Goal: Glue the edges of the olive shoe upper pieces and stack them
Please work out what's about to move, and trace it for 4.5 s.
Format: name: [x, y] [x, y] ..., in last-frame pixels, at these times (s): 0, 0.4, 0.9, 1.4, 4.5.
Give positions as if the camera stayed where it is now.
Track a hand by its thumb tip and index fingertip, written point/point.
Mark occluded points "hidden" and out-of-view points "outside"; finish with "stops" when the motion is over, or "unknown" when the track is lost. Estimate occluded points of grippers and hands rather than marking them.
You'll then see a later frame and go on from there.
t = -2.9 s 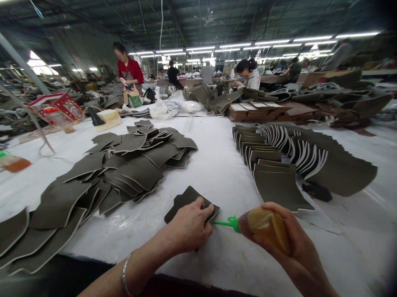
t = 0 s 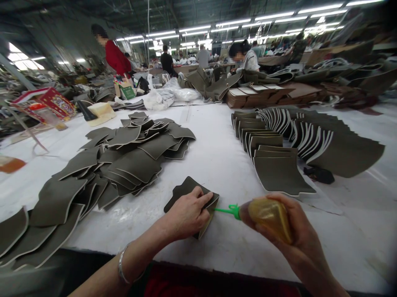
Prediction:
glue squeeze bottle with green nozzle: [264, 217] [263, 217] [271, 211] [250, 208] hidden
olive shoe upper piece: [192, 204] [191, 204] [192, 205] [191, 205] [181, 196]
left hand: [204, 210]/[214, 197] [204, 210]/[213, 196] [196, 207]/[212, 194] [196, 209]/[212, 195] [188, 196]/[198, 182]
right hand: [258, 220]/[267, 200] [259, 222]/[267, 201] [276, 207]/[272, 196] [249, 204]/[251, 189] unknown

